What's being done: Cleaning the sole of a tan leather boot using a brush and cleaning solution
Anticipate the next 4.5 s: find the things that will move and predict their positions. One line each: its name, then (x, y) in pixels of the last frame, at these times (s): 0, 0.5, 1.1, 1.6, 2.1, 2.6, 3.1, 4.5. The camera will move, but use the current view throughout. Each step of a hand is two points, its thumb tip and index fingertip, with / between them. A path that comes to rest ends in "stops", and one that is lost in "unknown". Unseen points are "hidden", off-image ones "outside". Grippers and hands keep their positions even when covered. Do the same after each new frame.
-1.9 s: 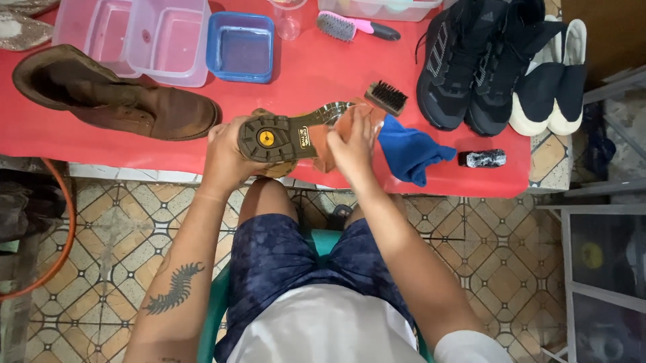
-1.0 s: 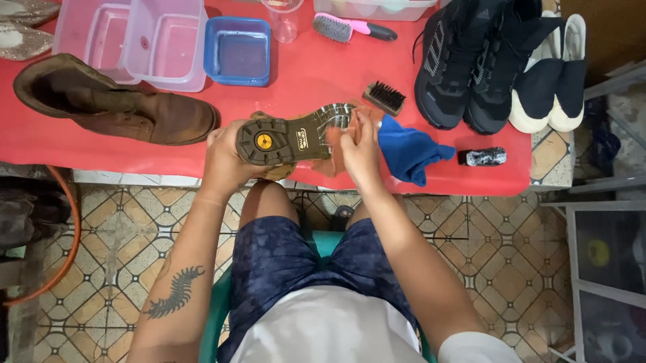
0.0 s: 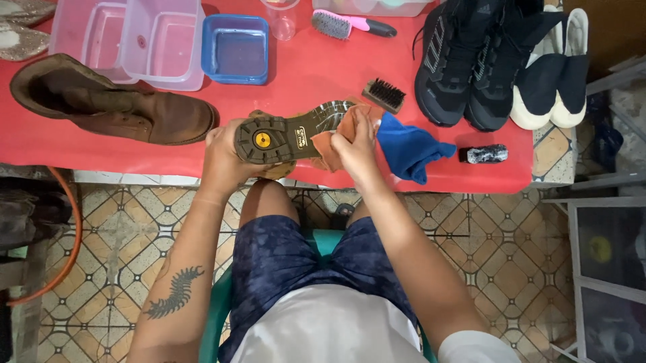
right hand: (332, 137)/(355, 108) (340, 121)/(355, 110) (338, 130)/(354, 113) (342, 115)/(354, 111) (349, 131)/(357, 112) stops

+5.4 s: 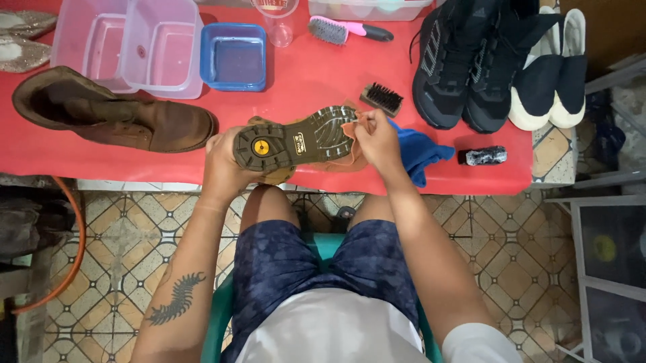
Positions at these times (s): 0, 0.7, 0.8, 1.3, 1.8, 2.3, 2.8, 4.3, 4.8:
orange cloth: (354, 141) (349, 135) (351, 132) (351, 135) (351, 143) (354, 143) (358, 150) (348, 156) (339, 163)
right hand: (355, 129)/(359, 117) (339, 153)/(336, 138) (334, 161)/(330, 146) (330, 166)/(329, 153) (361, 150)/(355, 146) (346, 161)/(342, 158) (388, 151)/(380, 148) (335, 165)/(338, 151) (347, 149)/(341, 142)

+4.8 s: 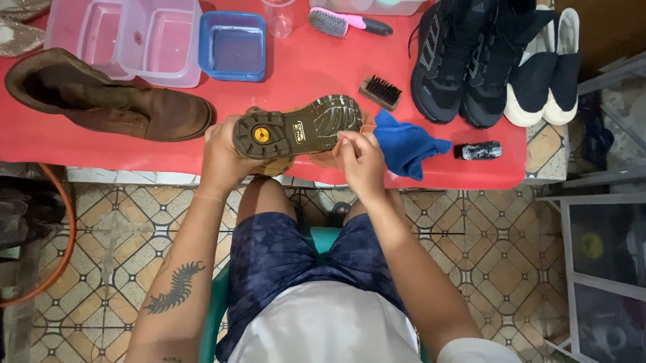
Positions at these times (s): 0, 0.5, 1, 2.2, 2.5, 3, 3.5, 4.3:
orange cloth: (338, 154) (337, 166) (346, 170) (352, 168) stops

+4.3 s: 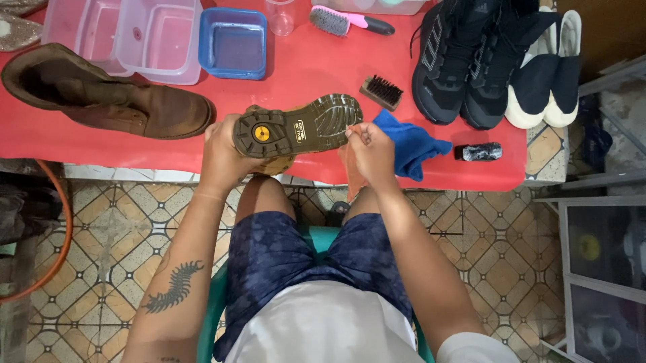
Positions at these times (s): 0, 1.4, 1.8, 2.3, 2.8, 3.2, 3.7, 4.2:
orange cloth: (351, 166) (341, 157) (342, 143) (352, 138) (350, 132) (366, 129) (364, 136) (363, 129)
left hand: (270, 151)/(249, 126) (273, 159)/(253, 125) (270, 164)/(252, 125) stops
right hand: (350, 135)/(351, 136) (325, 102)/(329, 100) (324, 84)/(325, 79) (347, 103)/(351, 99) (336, 82)/(339, 75) (363, 93)/(367, 83) (359, 103)/(358, 107) (348, 80)/(356, 76)

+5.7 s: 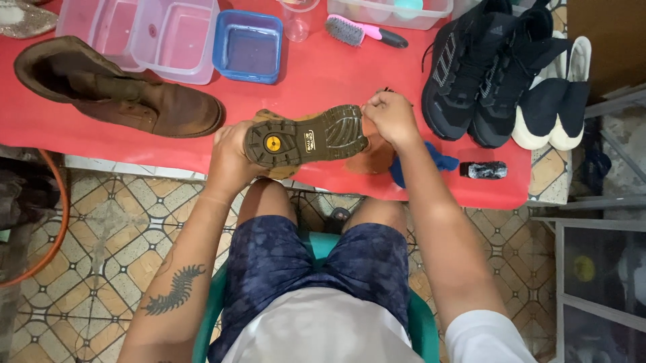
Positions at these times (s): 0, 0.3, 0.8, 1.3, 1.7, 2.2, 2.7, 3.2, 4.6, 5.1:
right hand: (367, 108)/(368, 104) (370, 101)/(371, 96) (362, 107)/(363, 102) (360, 119)/(361, 106) (363, 113)/(361, 107) (357, 110)/(361, 106) (356, 118)/(360, 116) (361, 105)/(361, 99) (360, 116)/(357, 112) (357, 101)/(355, 97)

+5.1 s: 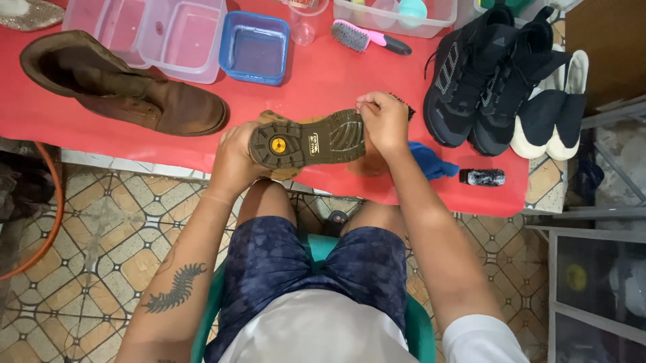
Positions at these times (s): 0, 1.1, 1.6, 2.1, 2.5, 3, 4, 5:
orange cloth: (370, 159) (369, 161) (367, 165) (360, 164) (371, 158) (374, 154) (345, 126) (352, 120)
right hand: (360, 106)/(358, 102) (359, 107)/(362, 102) (350, 116)/(351, 111) (348, 111)/(349, 106) (378, 130)/(375, 124) (378, 119)/(376, 112) (345, 133)/(339, 131) (353, 127)/(349, 123)

